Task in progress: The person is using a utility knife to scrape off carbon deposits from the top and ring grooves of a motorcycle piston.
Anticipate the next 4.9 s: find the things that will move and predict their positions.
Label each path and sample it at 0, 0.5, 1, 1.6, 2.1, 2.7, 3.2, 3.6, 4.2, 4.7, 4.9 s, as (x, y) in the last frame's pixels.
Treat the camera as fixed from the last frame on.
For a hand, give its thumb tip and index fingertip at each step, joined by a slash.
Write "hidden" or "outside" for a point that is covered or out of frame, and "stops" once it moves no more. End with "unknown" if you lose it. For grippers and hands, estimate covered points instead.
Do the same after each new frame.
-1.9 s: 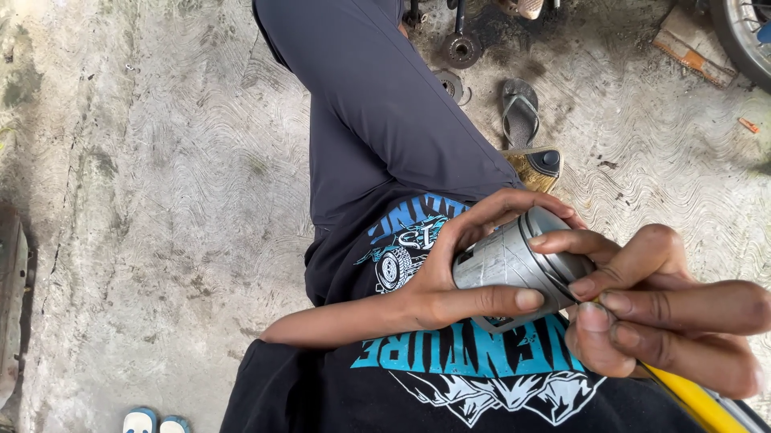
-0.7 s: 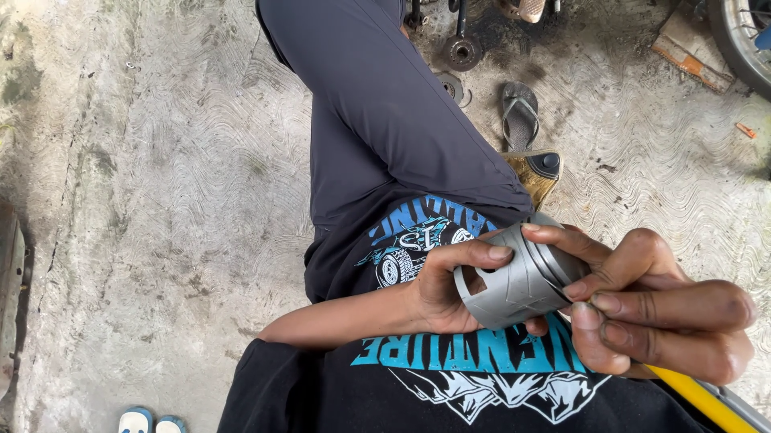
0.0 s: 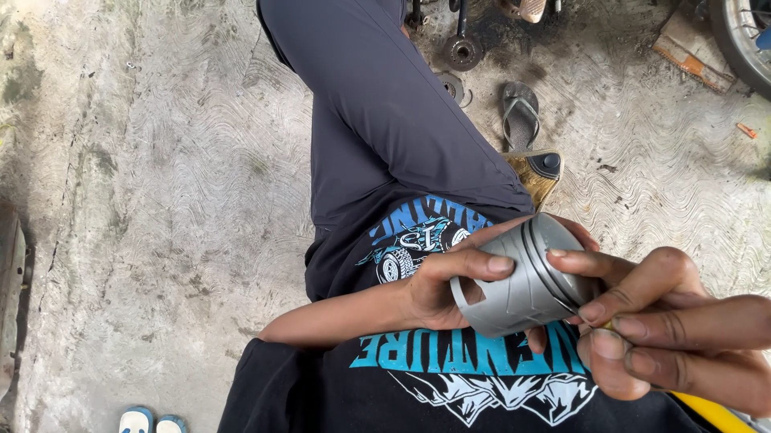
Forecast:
yellow utility knife: (699, 404) (702, 400) (674, 402) (671, 404) (686, 397) (692, 411) (704, 393) (689, 382) (686, 357) (680, 351) (685, 369)
left hand: (500, 268)/(582, 239) (527, 308)/(570, 230) (502, 274)/(569, 244) (504, 264)/(555, 253) (488, 245)/(565, 248) (500, 278)/(587, 245) (505, 275)/(582, 247) (541, 312)/(575, 199) (542, 315)/(541, 196) (542, 312)/(538, 199) (549, 332)/(552, 218)
right hand: (601, 349)/(639, 369) (607, 355)/(651, 367) (583, 344)/(614, 361) (589, 343)/(620, 364) (595, 333)/(639, 355) (579, 353)/(652, 374) (628, 357)/(668, 361) (607, 350)/(651, 343) (603, 317)/(651, 318) (598, 311)/(635, 313) (597, 331)/(648, 337)

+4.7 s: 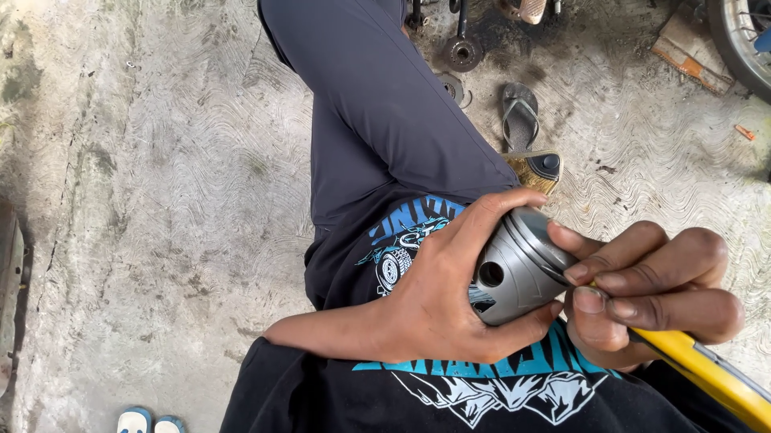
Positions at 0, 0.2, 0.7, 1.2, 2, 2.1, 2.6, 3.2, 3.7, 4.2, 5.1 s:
silver motorcycle piston: (520, 265) (523, 277) (526, 281) (526, 282) (528, 281) (528, 280) (523, 274) (520, 282) (521, 292) (527, 271) (524, 286)
yellow utility knife: (682, 350) (687, 367) (694, 390) (703, 392) (701, 382) (704, 379) (689, 380) (693, 391) (703, 416) (674, 386) (688, 383)
left hand: (543, 311)/(539, 197) (550, 331)/(554, 216) (544, 344)/(572, 239) (539, 338)/(572, 243) (510, 310)/(576, 245) (513, 309)/(575, 245) (536, 327)/(564, 224) (497, 305)/(578, 241) (488, 315)/(591, 260) (543, 332)/(565, 175) (535, 350)/(574, 260)
right hand: (599, 310)/(636, 312) (598, 329)/(650, 335) (599, 347)/(640, 362) (603, 337)/(651, 366) (607, 331)/(658, 356) (607, 328)/(661, 352) (592, 332)/(645, 348) (595, 333)/(644, 360) (600, 375)/(659, 390) (580, 344)/(621, 342) (596, 344)/(638, 355)

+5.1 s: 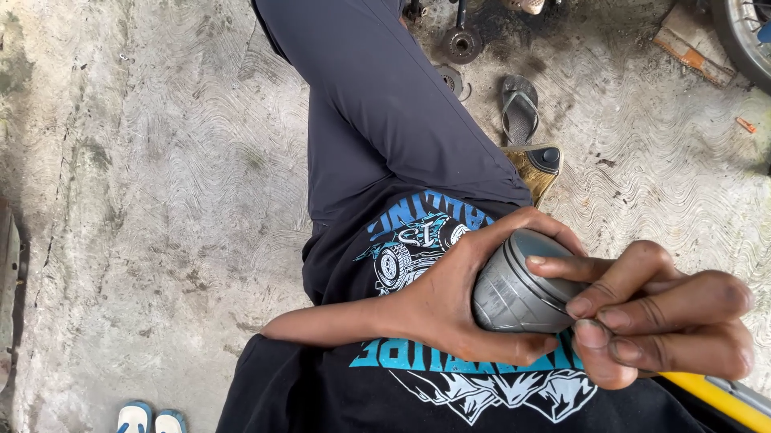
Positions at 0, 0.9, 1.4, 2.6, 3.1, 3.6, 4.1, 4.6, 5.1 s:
silver motorcycle piston: (525, 285) (530, 290) (528, 295) (529, 300) (529, 295) (529, 294) (530, 301) (530, 279) (526, 265)
yellow utility knife: (692, 384) (704, 400) (718, 398) (722, 399) (709, 401) (701, 407) (722, 408) (699, 383) (684, 354)
left hand: (537, 350)/(576, 258) (539, 356)/(585, 261) (524, 350)/(581, 262) (517, 352)/(581, 267) (532, 369)/(579, 261) (529, 372)/(580, 264) (519, 359)/(586, 270) (528, 331)/(552, 234) (549, 318)/(570, 230)
right hand: (598, 343)/(640, 354) (606, 363)/(651, 375) (620, 359)/(663, 376) (611, 358)/(663, 376) (605, 381)/(648, 374) (592, 364)/(641, 375) (625, 375)/(666, 386) (607, 351)/(654, 354) (595, 322)/(635, 327)

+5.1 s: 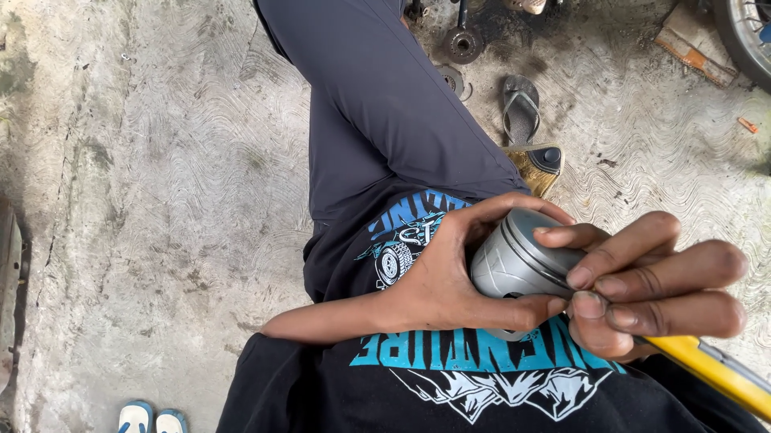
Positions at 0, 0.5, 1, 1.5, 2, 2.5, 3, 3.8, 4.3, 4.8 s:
silver motorcycle piston: (525, 262) (527, 272) (527, 279) (527, 280) (522, 281) (520, 283) (527, 273) (525, 255) (524, 272) (527, 273)
yellow utility knife: (684, 351) (696, 369) (698, 384) (699, 384) (703, 371) (744, 346) (717, 370) (666, 385) (688, 395) (688, 386)
left hand: (548, 316)/(569, 227) (537, 322)/(573, 237) (538, 331)/(580, 250) (536, 332)/(583, 245) (530, 325)/(577, 247) (518, 304)/(580, 248) (542, 331)/(586, 233) (548, 323)/(565, 199) (541, 339)/(577, 228) (542, 330)/(579, 229)
right hand: (594, 319)/(635, 324) (595, 335)/(638, 338) (595, 342)/(634, 356) (595, 343)/(636, 357) (588, 333)/(627, 348) (624, 323)/(684, 341) (610, 338)/(657, 349) (572, 338)/(606, 340) (583, 352)/(618, 363) (593, 347)/(634, 357)

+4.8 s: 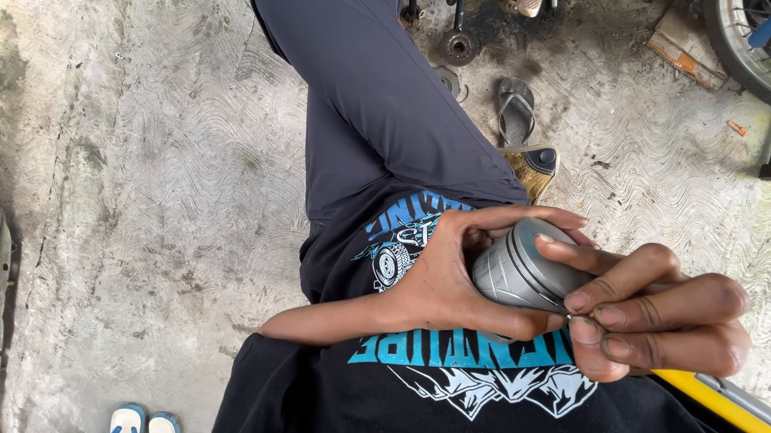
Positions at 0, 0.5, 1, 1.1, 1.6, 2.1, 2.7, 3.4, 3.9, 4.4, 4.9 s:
silver motorcycle piston: (526, 271) (528, 277) (528, 283) (528, 281) (532, 273) (529, 272) (530, 273) (540, 267) (553, 268) (556, 260) (537, 254)
yellow utility knife: (687, 382) (705, 382) (720, 382) (719, 379) (703, 355) (711, 346) (733, 373) (665, 310) (663, 298) (692, 323) (619, 343)
left hand: (542, 328)/(578, 227) (538, 332)/(585, 236) (535, 316)/(590, 242) (534, 314)/(593, 241) (538, 290)/(583, 224) (528, 282)/(582, 233) (516, 299)/(594, 233) (536, 308)/(599, 219) (561, 325)/(595, 223) (561, 320)/(582, 221) (559, 312)/(564, 206)
right hand: (592, 345)/(633, 354) (604, 344)/(647, 354) (615, 348)/(667, 362) (621, 343)/(665, 361) (622, 316)/(658, 329) (650, 333)/(679, 316) (679, 383)/(687, 353) (690, 340)/(717, 330) (683, 318)/(717, 310) (647, 333)/(700, 315) (574, 339)/(620, 342)

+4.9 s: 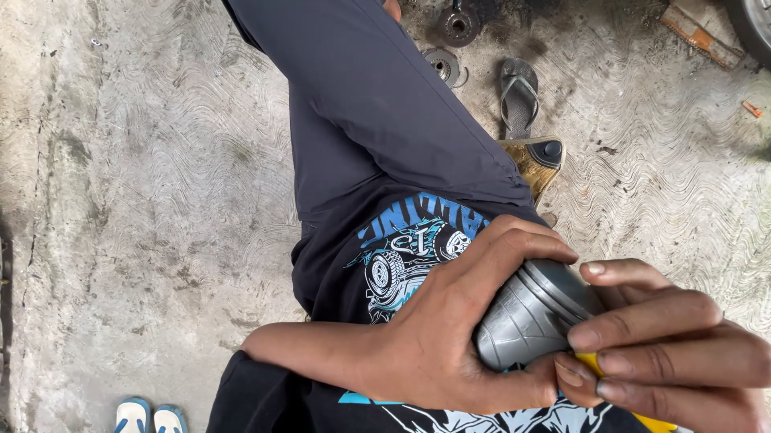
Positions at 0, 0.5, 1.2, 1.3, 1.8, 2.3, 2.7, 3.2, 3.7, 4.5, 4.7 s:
silver motorcycle piston: (534, 315) (537, 295) (541, 324) (540, 324) (534, 329) (538, 336) (533, 336) (530, 331) (528, 328) (530, 334) (529, 336)
yellow utility knife: (626, 399) (698, 389) (702, 396) (706, 391) (682, 411) (693, 419) (692, 417) (702, 402) (697, 414) (702, 419) (695, 427)
left hand: (559, 388)/(566, 258) (528, 353)/(560, 231) (558, 398)/(577, 274) (557, 397)/(573, 278) (555, 399)/(569, 291) (556, 412)/(572, 295) (555, 400)/(560, 297) (541, 392)/(551, 295) (532, 380)/(553, 279) (532, 380)/(558, 286) (529, 384)/(560, 289)
right hand: (576, 387)/(627, 402) (640, 381)/(694, 380) (630, 398)/(673, 376) (625, 386)/(681, 374) (591, 390)/(660, 404) (603, 415)/(661, 402) (608, 400)/(661, 400) (626, 391)/(673, 388) (610, 392)/(668, 384) (613, 399)/(673, 399) (603, 395)/(664, 402)

